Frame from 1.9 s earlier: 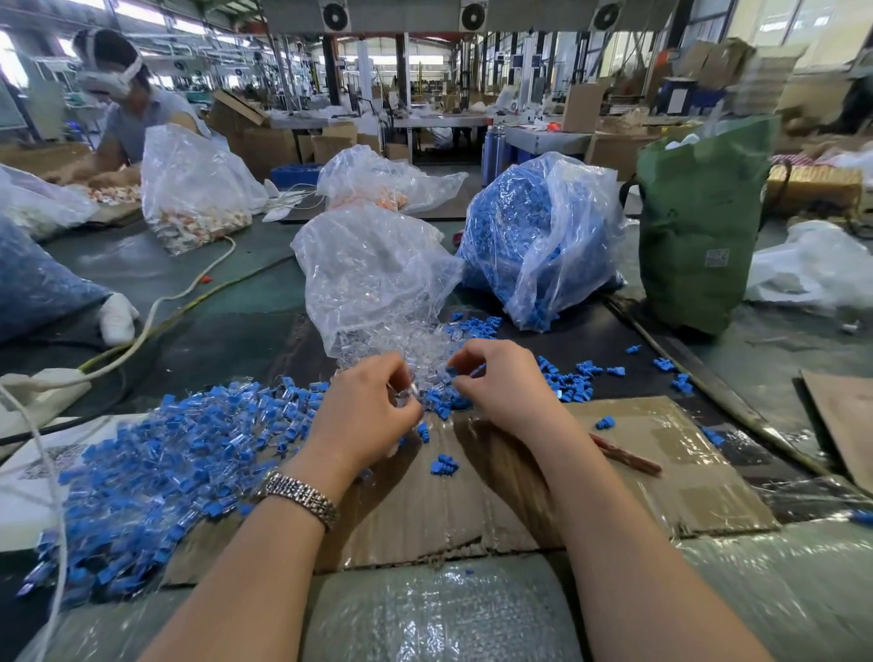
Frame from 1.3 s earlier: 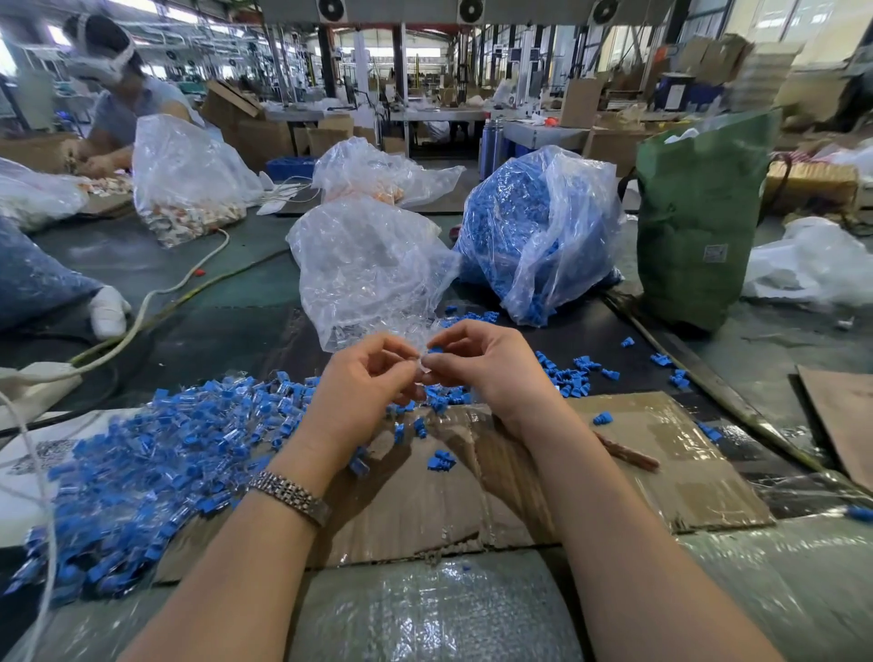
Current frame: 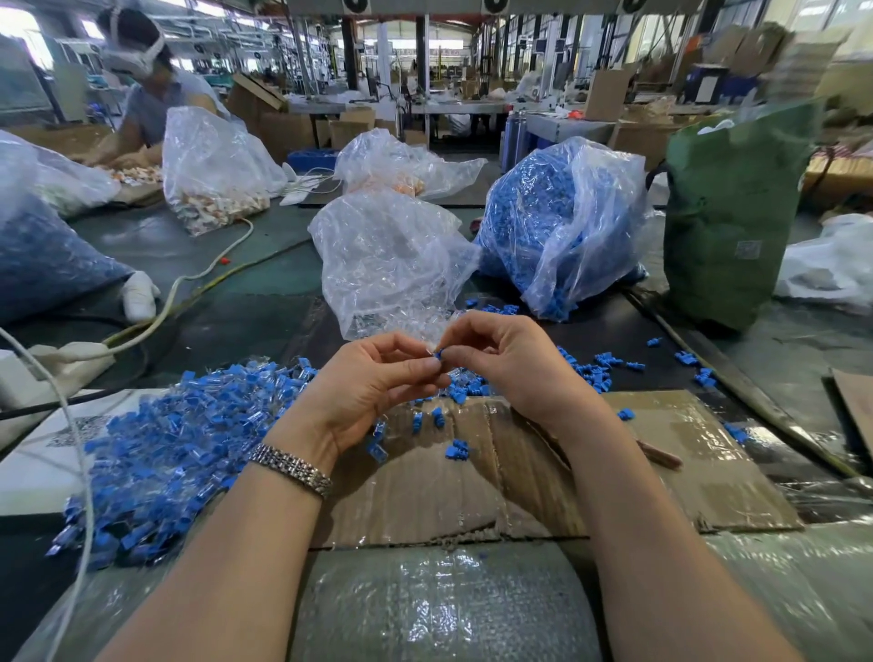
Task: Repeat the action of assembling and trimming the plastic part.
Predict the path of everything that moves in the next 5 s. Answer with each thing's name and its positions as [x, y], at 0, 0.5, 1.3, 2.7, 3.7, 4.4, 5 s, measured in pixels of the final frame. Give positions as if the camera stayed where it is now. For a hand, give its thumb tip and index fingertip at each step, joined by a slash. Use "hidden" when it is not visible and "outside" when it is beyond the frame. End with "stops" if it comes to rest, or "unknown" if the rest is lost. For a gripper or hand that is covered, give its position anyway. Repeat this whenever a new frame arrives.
cutting pliers with wrapped handle: [647, 452] [647, 452] [500, 358] [532, 417] [610, 436] stops
small blue and clear plastic part: [436, 355] [438, 354] [413, 321] hidden hidden hidden hidden
left hand: [434, 369]/[435, 358] [433, 371]/[443, 350] [410, 339]/[417, 323] [382, 362]/[394, 360] [427, 372]/[437, 363] [429, 374]/[431, 363] [422, 358]/[429, 345]
right hand: [443, 357]/[442, 355] [443, 355]/[441, 351] [481, 374]/[490, 390] [499, 413]/[549, 406] [452, 368]/[458, 364] [442, 363]/[426, 359] [434, 344]/[433, 343]

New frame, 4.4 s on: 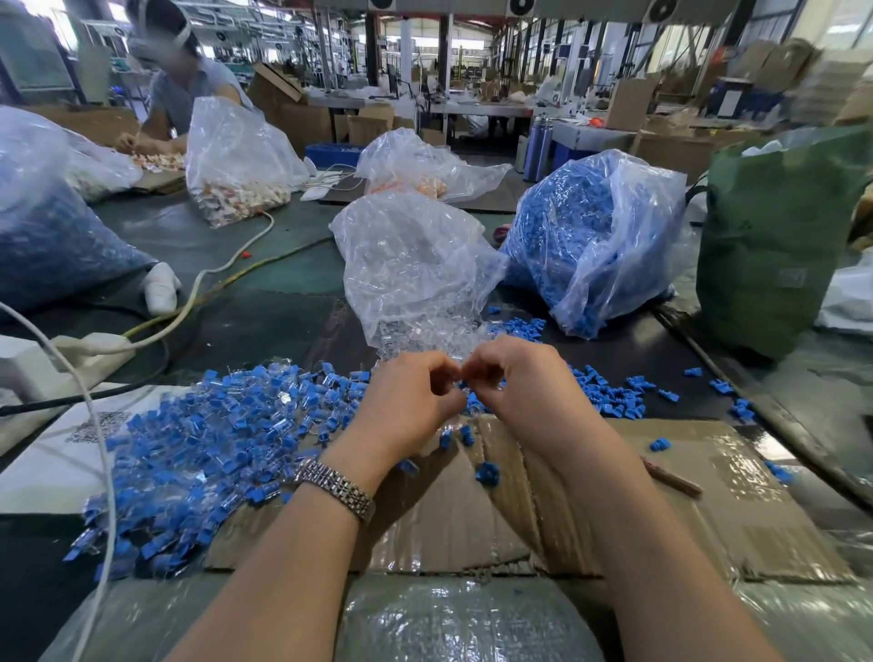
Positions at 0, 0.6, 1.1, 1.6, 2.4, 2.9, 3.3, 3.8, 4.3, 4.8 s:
cutting pliers with wrapped handle: [660, 475] [660, 475] [572, 443] [530, 375] [501, 389] [531, 379] [548, 415] [592, 436] [657, 467] [657, 467]
small blue and clear plastic part: [460, 377] [459, 361] [459, 358] [442, 332] [452, 345] [423, 333] hidden hidden hidden hidden
left hand: [460, 391]/[462, 379] [457, 376]/[464, 362] [451, 374]/[462, 365] [436, 347]/[442, 333] [446, 352]/[458, 338] [424, 343]/[426, 330] [419, 366]/[437, 360] [444, 388]/[444, 392] [445, 380]/[440, 377] [450, 341]/[458, 350]
right hand: [476, 381]/[459, 375] [470, 361]/[468, 360] [537, 449]/[591, 427] [523, 397]/[525, 404] [463, 382]/[486, 420] [489, 374]/[514, 399] [530, 429]/[558, 422] [481, 401]/[502, 396] [465, 392]/[469, 396] [488, 340]/[485, 345]

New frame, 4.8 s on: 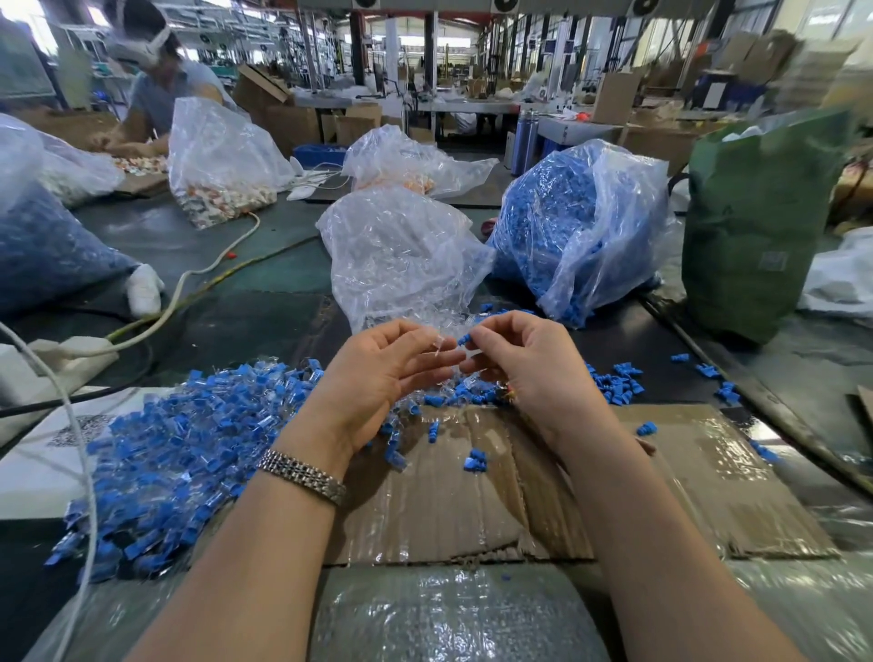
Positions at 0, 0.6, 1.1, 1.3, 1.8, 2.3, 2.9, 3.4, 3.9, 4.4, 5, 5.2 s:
cutting pliers with wrapped handle: [644, 446] [644, 446] [644, 446] [644, 446] [552, 430] [512, 367] [490, 374] [522, 364] [537, 415] [630, 444] stops
small blue and clear plastic part: [461, 340] [448, 339] [446, 344] [446, 344] [433, 330] [433, 320] [442, 336] [402, 328] hidden hidden hidden hidden
left hand: [435, 331]/[443, 341] [439, 356]/[443, 338] [440, 359]/[450, 342] [440, 361]/[447, 343] [427, 349]/[427, 332] [427, 337]/[430, 318] [442, 345]/[441, 329] [401, 338]/[406, 320] [453, 380]/[455, 379] [426, 357]/[436, 343] [432, 361]/[425, 350] [428, 360]/[425, 347]
right hand: [473, 330]/[470, 335] [460, 331]/[458, 334] [456, 344]/[452, 342] [455, 345]/[451, 343] [518, 434]/[568, 419] [488, 386]/[489, 399] [454, 375]/[466, 414] [487, 372]/[521, 391] [511, 440]/[546, 414] [475, 377]/[476, 367] [484, 371]/[486, 377] [477, 371]/[476, 382]

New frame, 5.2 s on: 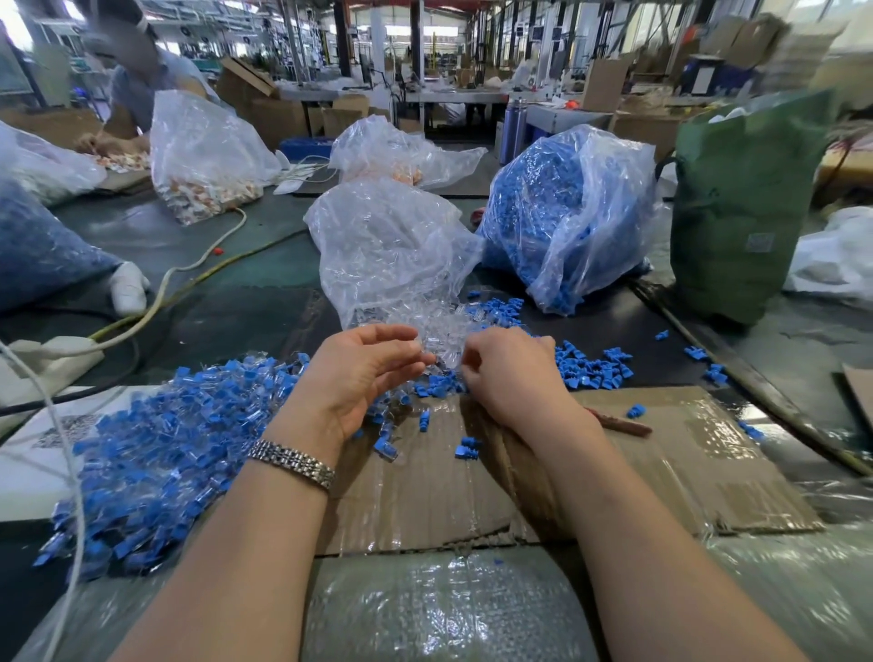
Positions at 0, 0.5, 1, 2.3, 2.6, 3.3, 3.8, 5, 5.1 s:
cutting pliers with wrapped handle: [607, 422] [607, 422] [607, 422] [607, 422] [607, 422] [547, 427] [505, 358] [535, 402] [539, 412]
small blue and clear plastic part: hidden hidden hidden [438, 331] [438, 335] [431, 326] [422, 315] hidden hidden
left hand: [417, 350]/[414, 337] [414, 347]/[409, 332] [410, 346]/[405, 332] [428, 346]/[431, 331] [431, 353]/[442, 337] [425, 344]/[427, 326] [418, 333]/[418, 311] [358, 350]/[377, 352] [386, 349]/[403, 345]
right hand: [467, 360]/[466, 370] [453, 378]/[444, 377] [462, 363]/[440, 363] [450, 331]/[452, 322] [446, 330]/[439, 329] [511, 440]/[553, 406] [487, 378]/[482, 390] [519, 433]/[532, 397] [524, 449]/[531, 401]

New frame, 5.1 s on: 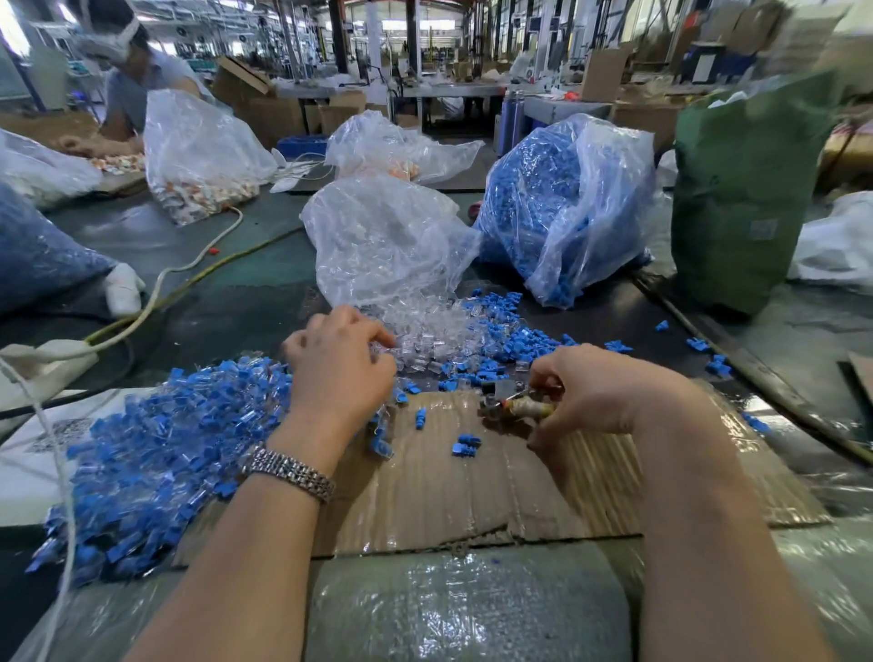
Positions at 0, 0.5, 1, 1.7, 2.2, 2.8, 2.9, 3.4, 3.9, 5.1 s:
cutting pliers with wrapped handle: [535, 408] [528, 424] [528, 424] [528, 424] [528, 424] [528, 424] [528, 424] [528, 424] [528, 424] [532, 406]
small blue and clear plastic part: hidden hidden hidden hidden hidden hidden [438, 321] [439, 332] [437, 328] [421, 308]
left hand: [381, 347]/[398, 343] [426, 359]/[448, 350] [428, 366]/[440, 370] [405, 341]/[411, 330] [413, 345]/[413, 319] [433, 347]/[426, 310] [436, 347]/[429, 308] [434, 344]/[429, 310] [428, 344]/[437, 331] [413, 323]/[422, 312]
right hand: [522, 446]/[528, 397] [464, 358]/[484, 357] [468, 367]/[459, 368] [428, 379]/[437, 375] [438, 388]/[446, 386] [446, 310]/[447, 308] [445, 314]/[444, 313] [444, 327]/[440, 329] [446, 326]/[440, 324] [524, 422]/[543, 408]

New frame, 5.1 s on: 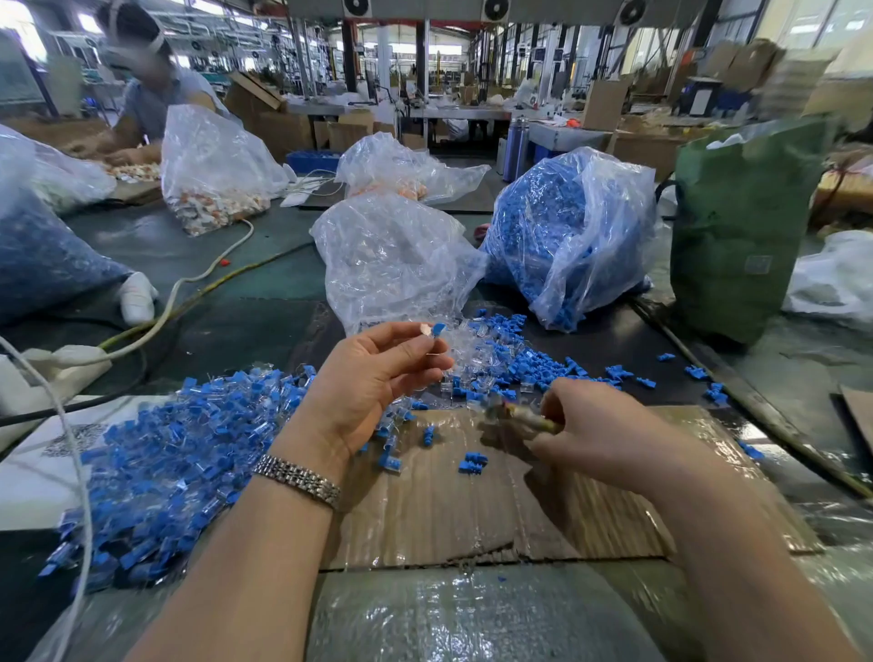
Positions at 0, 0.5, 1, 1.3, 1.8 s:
cutting pliers with wrapped handle: [539, 427] [500, 373] [484, 375] [481, 373] [525, 425]
left hand: [426, 343]/[434, 332] [429, 339]/[435, 323] [434, 345]/[440, 326] [433, 346]/[439, 332] [375, 357]/[382, 357]
right hand: [529, 442]/[547, 429] [466, 386]/[470, 405] [444, 367]/[459, 409] [438, 365]/[460, 413] [493, 435]/[535, 418]

